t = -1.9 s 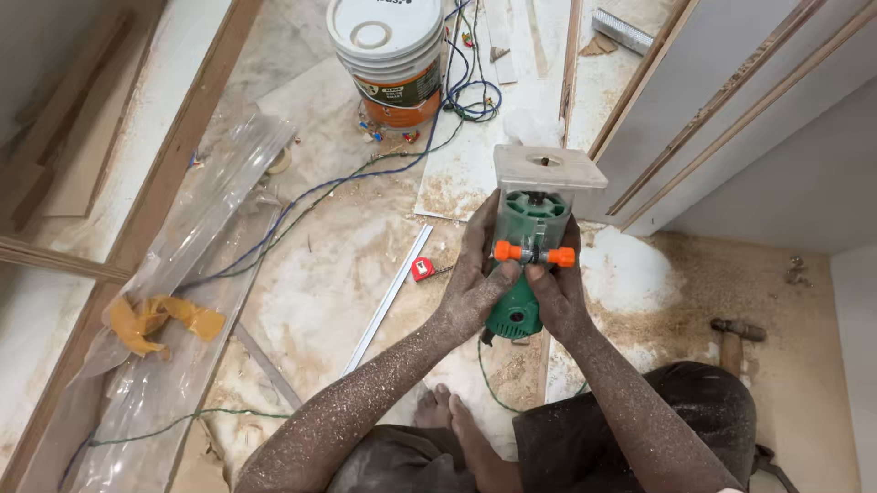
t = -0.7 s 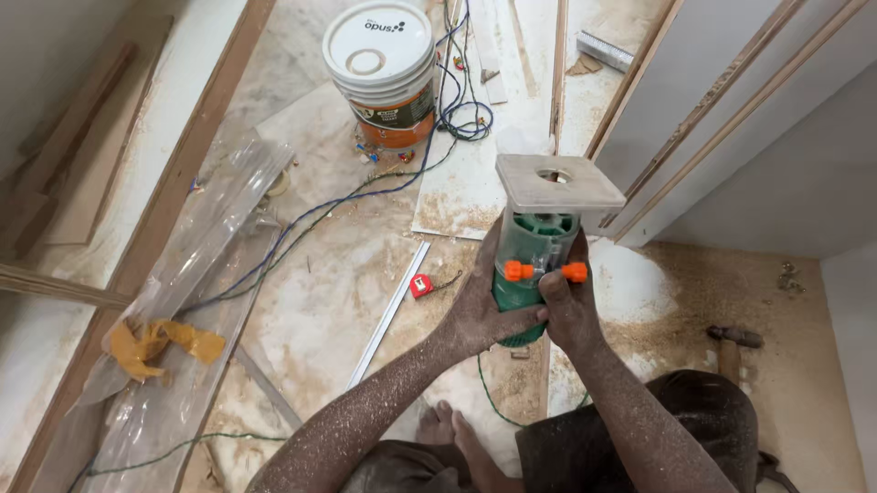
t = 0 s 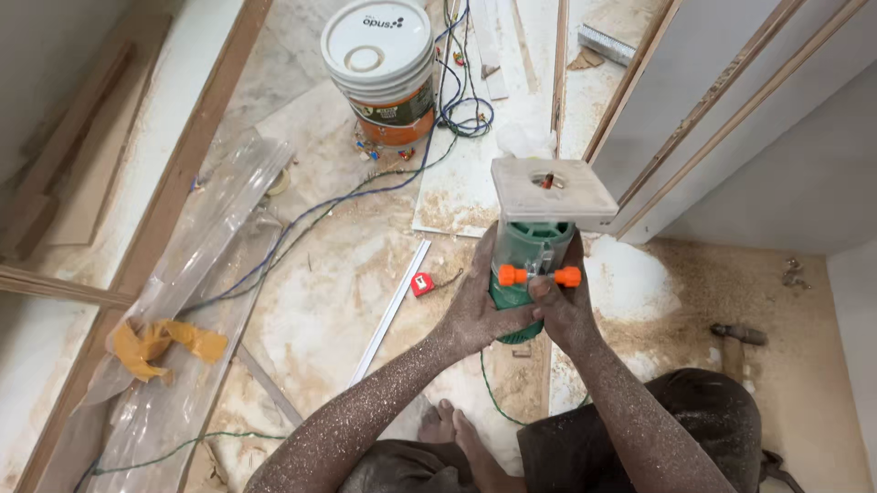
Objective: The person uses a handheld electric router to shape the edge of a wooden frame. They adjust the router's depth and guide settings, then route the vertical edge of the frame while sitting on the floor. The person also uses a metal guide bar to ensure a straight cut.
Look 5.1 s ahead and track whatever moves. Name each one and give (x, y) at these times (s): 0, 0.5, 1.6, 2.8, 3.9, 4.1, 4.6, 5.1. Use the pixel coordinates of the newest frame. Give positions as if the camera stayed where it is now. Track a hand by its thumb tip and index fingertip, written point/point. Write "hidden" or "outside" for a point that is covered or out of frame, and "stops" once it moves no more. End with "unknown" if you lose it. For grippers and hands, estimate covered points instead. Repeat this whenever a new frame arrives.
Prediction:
green handheld electric router: (534, 252) (536, 271) (524, 326) (533, 342) (530, 346) (529, 346) (526, 349) (521, 354)
long silver metal guide bar: (382, 323) (382, 323) (435, 284) (422, 305) (419, 310) (408, 315) (396, 323) (388, 326)
left hand: (540, 315)/(502, 219) (502, 321)/(489, 243) (430, 291)/(447, 262) (433, 317)/(456, 283) (430, 322)/(458, 284) (427, 322)/(457, 286) (424, 324)/(456, 284) (416, 326)/(449, 288)
right hand: (542, 277)/(561, 214) (513, 301)/(546, 239) (520, 363)/(527, 288) (533, 379)/(535, 295) (544, 361)/(536, 296) (545, 365)/(537, 297) (542, 367)/(523, 303) (538, 371)/(517, 305)

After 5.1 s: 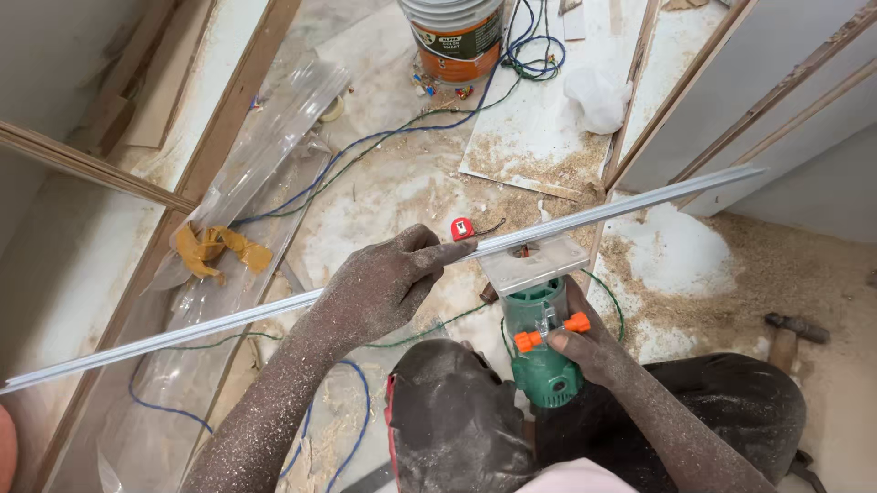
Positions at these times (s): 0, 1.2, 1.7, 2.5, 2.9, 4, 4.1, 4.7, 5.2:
green handheld electric router: (540, 316) (552, 188) (548, 199) (552, 206) (552, 211) (563, 226) (563, 227) (571, 223) (566, 220)
long silver metal guide bar: (397, 271) (397, 122) (401, 131) (412, 134) (407, 137) (412, 143) (412, 143) (434, 132) (439, 133)
left hand: (429, 275)/(469, 240) (496, 131)/(508, 91) (494, 152)/(498, 110) (500, 156)/(506, 117) (502, 157)/(509, 120) (508, 176)/(522, 140) (508, 176)/(522, 141) (521, 168)/(530, 123) (515, 163)/(521, 120)
right hand: (553, 338)/(546, 265) (535, 232)/(568, 127) (531, 239)/(567, 135) (546, 225)/(577, 145) (546, 230)/(573, 151) (547, 259)/(574, 182) (547, 259)/(576, 182) (558, 258)/(597, 163) (549, 268)/(587, 154)

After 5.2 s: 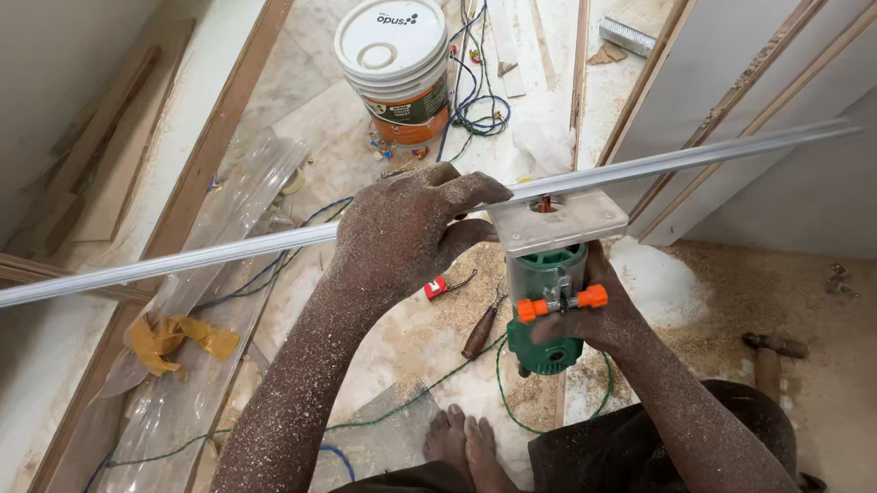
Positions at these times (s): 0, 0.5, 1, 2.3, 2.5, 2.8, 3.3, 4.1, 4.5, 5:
green handheld electric router: (550, 281) (551, 282) (551, 284) (554, 298) (552, 300) (543, 295) (548, 286) (550, 284) stops
long silver metal guide bar: (428, 215) (434, 218) (429, 224) (380, 271) (357, 331) (321, 364) stops
left hand: (498, 233)/(498, 193) (497, 233)/(500, 193) (500, 238)/(500, 197) (371, 288)/(367, 273) (369, 332)/(365, 319) (471, 308)/(459, 262) (533, 329)/(506, 240) (536, 331)/(509, 240) (531, 308)/(508, 302) (535, 308)/(516, 294)
right hand: (541, 330)/(559, 217) (556, 311)/(560, 217) (553, 312)/(563, 220) (563, 326)/(565, 247) (561, 327)/(564, 251) (545, 320)/(553, 242) (551, 313)/(560, 230) (552, 312)/(560, 228) (556, 306)/(562, 225) (553, 303)/(562, 224)

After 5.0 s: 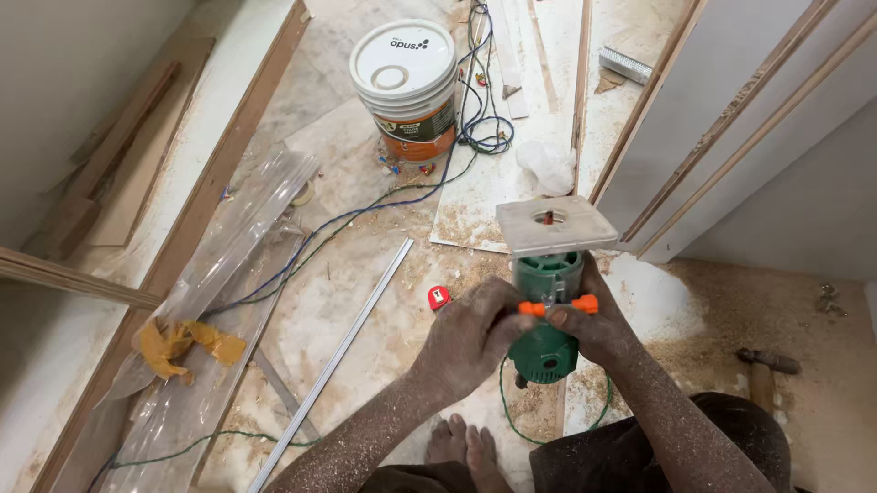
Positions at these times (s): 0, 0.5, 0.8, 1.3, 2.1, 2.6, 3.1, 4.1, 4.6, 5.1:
green handheld electric router: (550, 289) (556, 288) (555, 283) (582, 238) (593, 228) (595, 226) (602, 219) (596, 220) (588, 235) (596, 221)
left hand: (537, 317)/(518, 304) (541, 338)/(524, 303) (536, 314)/(521, 306) (565, 246)/(553, 247) (557, 212)/(544, 265) (558, 207)/(546, 260) (550, 199)/(547, 260) (554, 195)/(543, 257) (559, 199)/(545, 244) (550, 194)/(534, 252)
right hand: (554, 314)/(561, 239) (560, 306)/(566, 234) (555, 306)/(566, 233) (570, 259)/(602, 179) (579, 251)/(617, 173) (584, 254)/(625, 172) (574, 247)/(634, 171) (559, 257)/(641, 176) (591, 249)/(617, 178) (555, 257)/(642, 176)

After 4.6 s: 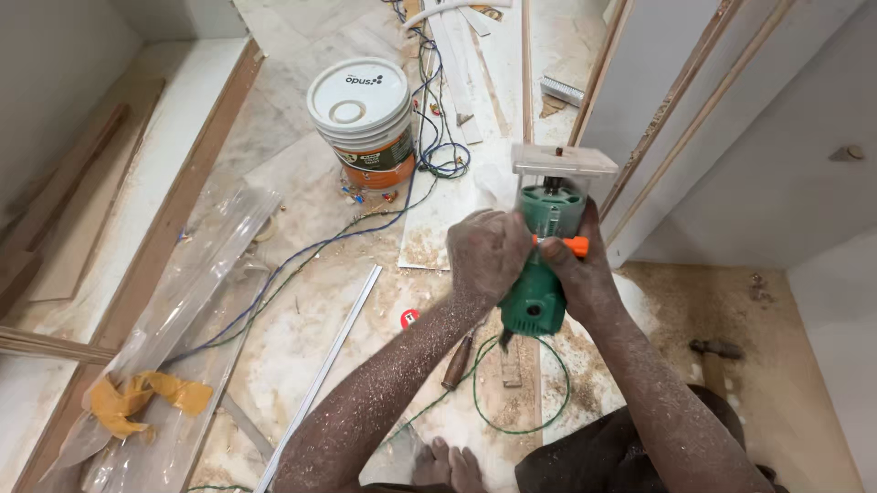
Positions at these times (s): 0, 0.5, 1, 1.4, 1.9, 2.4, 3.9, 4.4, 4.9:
green handheld electric router: (547, 236) (553, 223) (551, 219) (554, 228) (549, 238) (503, 218) (527, 179) (522, 183) (549, 200)
left hand: (518, 205)/(510, 248) (510, 203)/(500, 258) (508, 210)/(520, 252) (512, 208)/(511, 242) (508, 202)/(512, 211) (489, 204)/(477, 165) (580, 200)/(503, 150) (577, 207)/(493, 162) (580, 228)/(517, 171)
right hand: (551, 245)/(567, 185) (520, 257)/(587, 181) (511, 260)/(595, 179) (523, 254)/(588, 183) (580, 219)/(551, 190) (519, 217)/(556, 160) (583, 180)/(559, 161) (548, 186)/(554, 184) (593, 234)/(572, 193)

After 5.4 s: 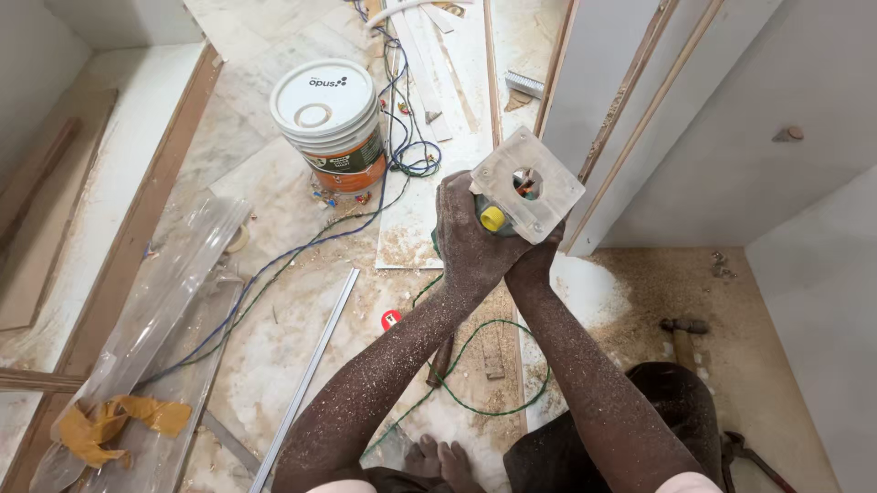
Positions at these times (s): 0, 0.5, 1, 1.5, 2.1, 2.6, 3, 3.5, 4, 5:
green handheld electric router: (518, 203) (474, 203) (477, 205) (494, 199) (501, 203) (453, 228) (484, 218) (500, 223) (534, 218) (521, 222)
left hand: (543, 228)/(482, 178) (513, 206)/(470, 182) (523, 207)/(456, 176) (538, 223)/(467, 192) (532, 232)/(470, 189) (415, 197)/(448, 176) (447, 199)/(477, 183) (508, 240)/(489, 196) (481, 208)/(481, 253) (482, 237)/(483, 224)
right hand: (559, 205)/(533, 188) (501, 201)/(513, 205) (513, 197)/(516, 212) (515, 202)/(510, 196) (525, 215)/(512, 196) (481, 264)/(493, 231) (467, 275)/(501, 217) (481, 279)/(507, 235) (507, 265)/(522, 228) (502, 262)/(548, 219)

